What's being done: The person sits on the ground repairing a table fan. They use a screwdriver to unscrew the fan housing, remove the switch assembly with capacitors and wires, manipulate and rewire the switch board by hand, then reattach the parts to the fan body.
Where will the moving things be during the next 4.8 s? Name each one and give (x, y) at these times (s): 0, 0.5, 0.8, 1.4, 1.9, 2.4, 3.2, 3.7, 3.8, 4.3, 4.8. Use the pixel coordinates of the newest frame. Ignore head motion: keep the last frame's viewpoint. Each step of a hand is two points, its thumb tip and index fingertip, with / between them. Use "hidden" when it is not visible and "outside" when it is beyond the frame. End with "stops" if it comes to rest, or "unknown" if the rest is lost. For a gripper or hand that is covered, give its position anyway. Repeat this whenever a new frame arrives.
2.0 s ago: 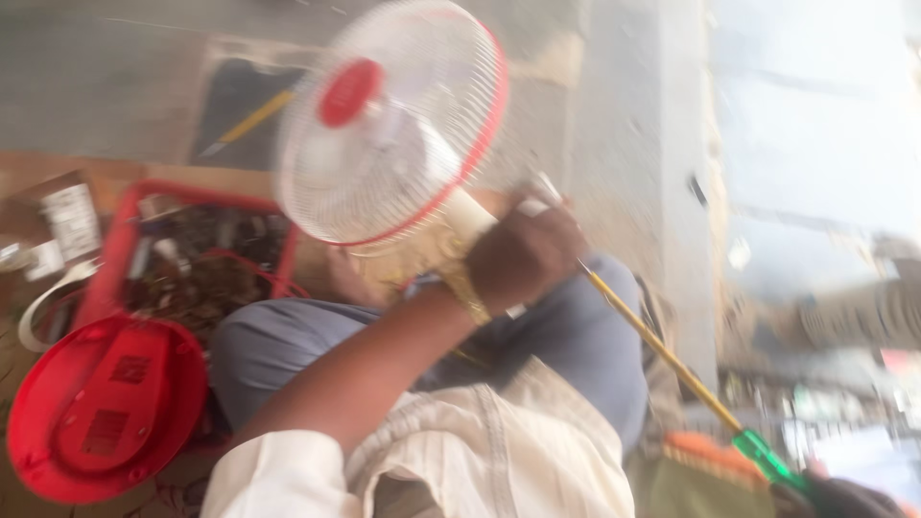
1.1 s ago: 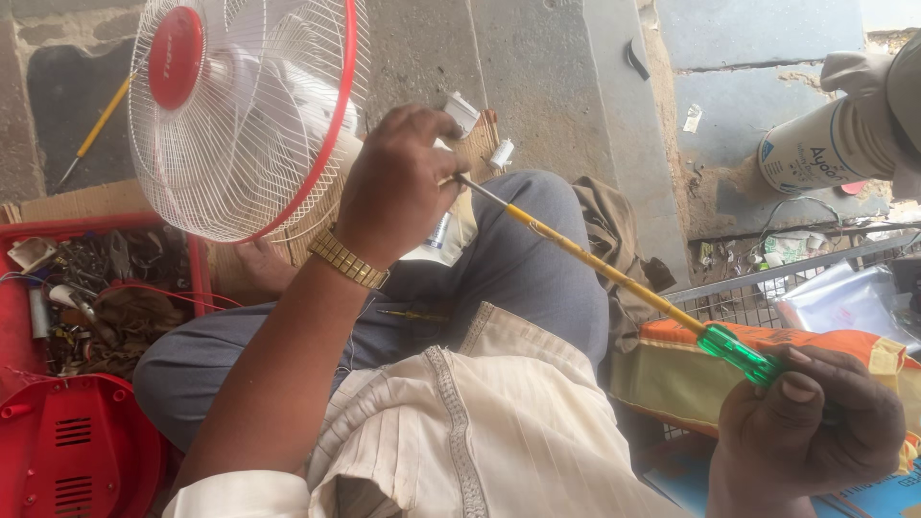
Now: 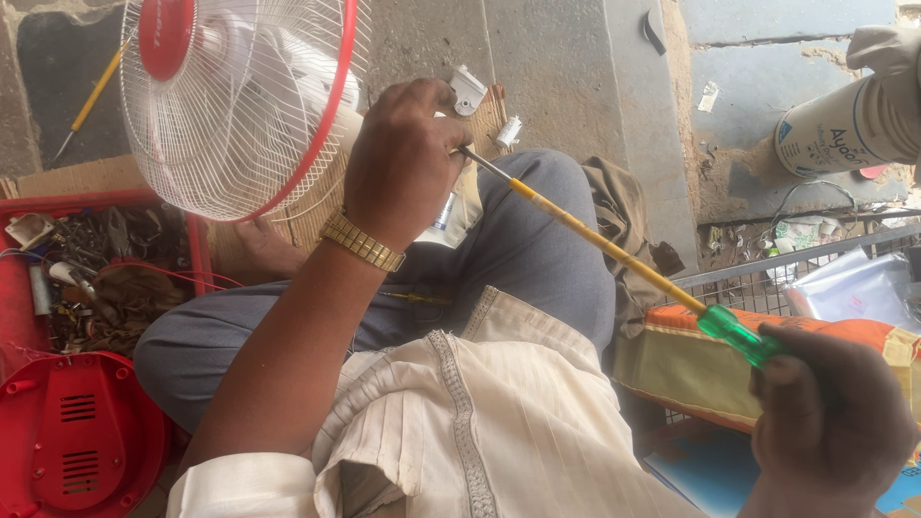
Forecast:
white and red table fan: (295, 104) (295, 96) (293, 97) (293, 98) (293, 99) (294, 99) (295, 107) (295, 107) (295, 107) (301, 115) (328, 86)
long yellow screwdriver with green handle: (655, 279) (651, 296) (655, 301) (662, 292) (660, 300) (671, 293) (682, 288) (615, 341) (612, 347) (646, 316) (629, 311)
switch assembly with four white buttons: hidden hidden hidden hidden hidden hidden (412, 155) (412, 155) (418, 153) (445, 140) (472, 127)
left hand: (469, 151)/(471, 140) (480, 145)/(469, 165) (484, 147)/(475, 156) (481, 144)/(477, 153) (494, 154)/(481, 173) (490, 150)/(492, 155) (457, 207)/(419, 188) (427, 267)/(427, 273) (414, 295)/(363, 282) (412, 243)/(392, 182) (457, 180)/(430, 105)
right hand: (774, 361)/(785, 350) (766, 386)/(816, 365) (738, 380)/(797, 368) (786, 365)/(792, 350) (782, 378)/(785, 363) (796, 387)/(799, 371) (840, 403)/(823, 382) (733, 418)/(739, 384) (736, 411)/(735, 384) (815, 370)/(793, 358) (765, 397)/(764, 385)

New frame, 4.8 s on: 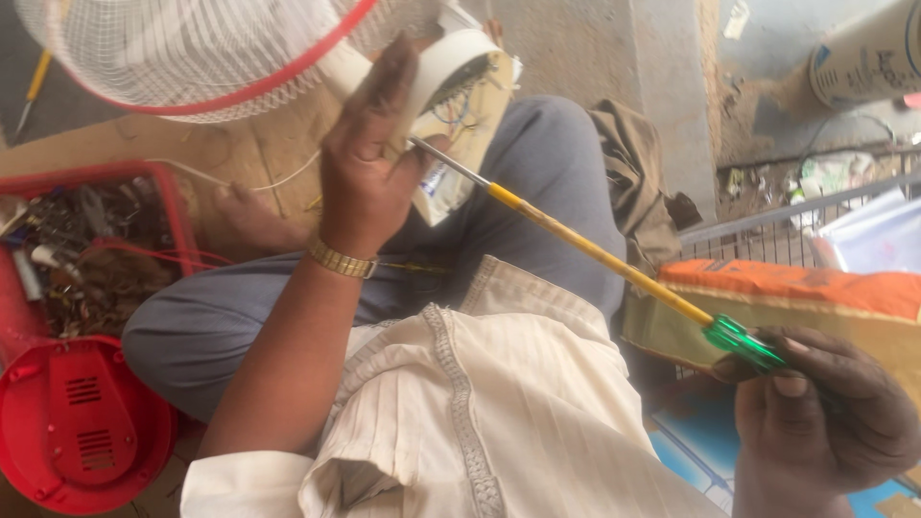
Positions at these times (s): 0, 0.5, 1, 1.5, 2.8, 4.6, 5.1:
white and red table fan: (295, 36) (304, 37) (285, 56) (260, 77) (281, 78) (305, 2) (297, 19)
long yellow screwdriver with green handle: (640, 279) (626, 279) (596, 282) (680, 206) (622, 278) hidden hidden
switch assembly with four white buttons: (460, 79) (460, 84) (423, 91) (360, 43) (392, 72) hidden hidden
left hand: (450, 140)/(412, 54) (440, 130)/(402, 58) (395, 130)/(343, 71) (379, 89)/(329, 42) (416, 137)/(355, 63) (494, 107)/(492, 89) (485, 110)/(480, 96)
right hand: (787, 371)/(787, 358) (765, 381)/(774, 374) (759, 379)/(760, 342) (828, 339)/(824, 320) (792, 363)/(793, 336) unknown

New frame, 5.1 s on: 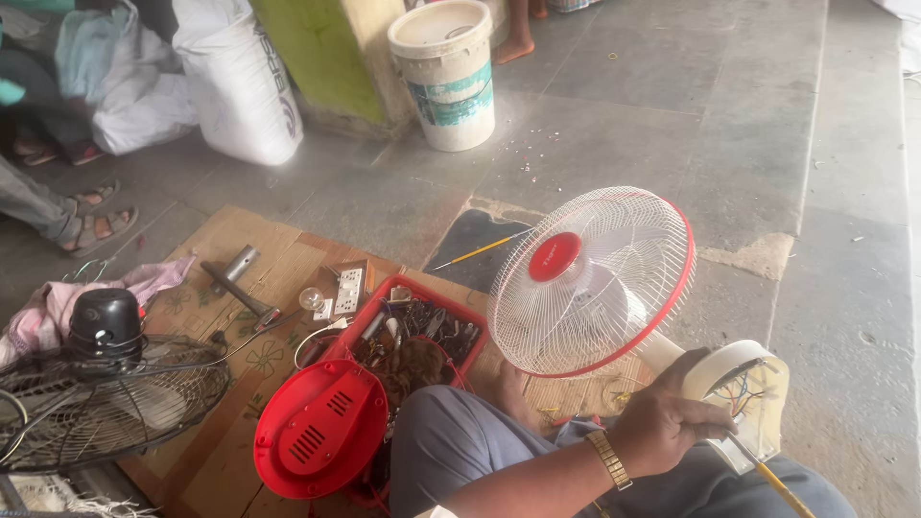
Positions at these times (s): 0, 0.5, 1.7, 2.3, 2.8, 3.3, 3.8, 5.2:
white and red table fan: (619, 305) (611, 305) (607, 306) (608, 310) (605, 317) (602, 314) (603, 311) (595, 313)
switch assembly with four white buttons: hidden hidden (654, 366) (665, 368) (693, 383) (691, 383) (687, 381) (662, 381)
left hand: (727, 440)/(730, 427) (696, 440)/(703, 394) (647, 414)/(634, 344) (656, 417)/(642, 348) (676, 424)/(664, 355) (677, 426)/(664, 356) (672, 428)/(660, 355) (565, 408)/(560, 371)

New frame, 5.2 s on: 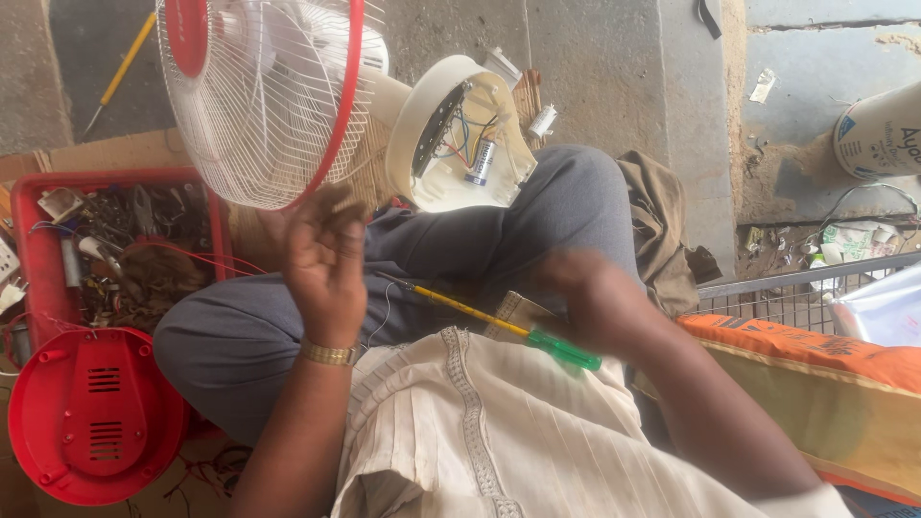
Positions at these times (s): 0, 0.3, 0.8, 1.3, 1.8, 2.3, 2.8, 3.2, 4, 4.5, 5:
switch assembly with four white buttons: (437, 129) (437, 132) (439, 142) (439, 141) (435, 135) (463, 137) (505, 183) (471, 175) (480, 170) (495, 171) (492, 166)
left hand: (358, 223)/(331, 186) (430, 225)/(377, 165) (434, 220)/(384, 160) (370, 226)/(392, 213) (406, 252)/(411, 246) (394, 234)/(419, 239) (491, 260)/(478, 217) (475, 232)/(483, 223) (468, 224)/(469, 213) (468, 220)/(447, 185) (467, 213)/(456, 161)
right hand: (527, 309)/(522, 288) (478, 119)/(488, 118) (471, 101)/(483, 108) (467, 245)/(473, 232) (441, 176)/(419, 143) (467, 192)/(455, 167) (499, 225)/(525, 203) (504, 228)/(514, 207) (497, 204)/(505, 156) (529, 143)/(515, 125) (530, 146)/(526, 134)

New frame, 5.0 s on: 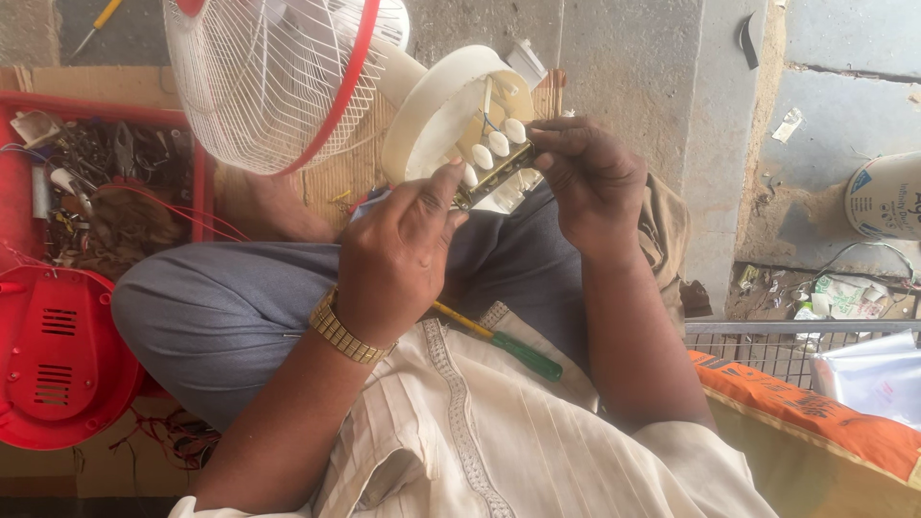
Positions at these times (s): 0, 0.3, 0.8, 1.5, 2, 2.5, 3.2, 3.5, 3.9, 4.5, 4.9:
switch assembly with four white buttons: (497, 170) (494, 171) (485, 176) (490, 173) (492, 177) (508, 164) (523, 155) (524, 157) (525, 156) (524, 152) (519, 161)
left hand: (462, 215)/(458, 160) (475, 223)/(451, 136) (469, 218)/(459, 152) (471, 218)/(454, 160) (478, 220)/(452, 140) (484, 201)/(484, 136) (514, 203)/(499, 127) (514, 207)/(498, 128) (513, 202)/(500, 126) (510, 203)/(498, 128) (504, 205)/(485, 130)
right hand: (540, 155)/(538, 141) (541, 157)/(541, 143) (529, 161)/(529, 150) (533, 163)/(537, 148) (535, 167)/(545, 140) (520, 188)/(517, 171) (538, 161)/(542, 158) (535, 173)/(544, 168) (535, 175)/(532, 163) (529, 177)/(532, 169) (572, 165)/(581, 128)

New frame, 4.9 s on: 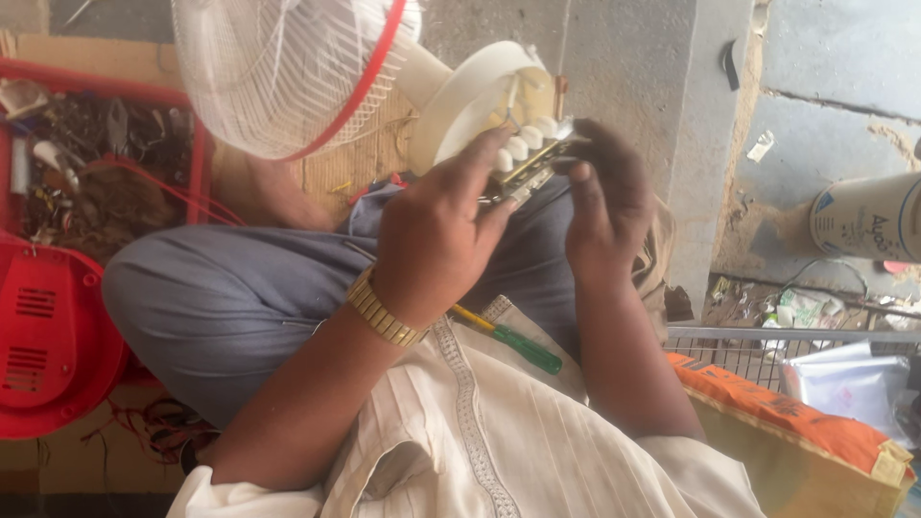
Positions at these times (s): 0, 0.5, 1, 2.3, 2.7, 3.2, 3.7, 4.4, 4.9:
switch assembly with four white buttons: (530, 158) (500, 167) (497, 173) (507, 172) (506, 174) (522, 172) (548, 162) (548, 159) (517, 149)
left hand: (514, 200)/(503, 125) (482, 201)/(460, 132) (477, 204)/(479, 143) (488, 208)/(467, 128) (489, 213)/(483, 136) (503, 215)/(501, 138) (520, 203)/(522, 137) (529, 203)/(525, 135) (499, 192)/(482, 124)
right hand: (579, 166)/(589, 130) (553, 176)/(557, 148) (547, 172)/(551, 156) (556, 174)/(560, 159) (554, 179)/(564, 149) (537, 203)/(548, 186) (545, 185)/(547, 181) (555, 181)/(554, 173) (563, 167)/(565, 134)

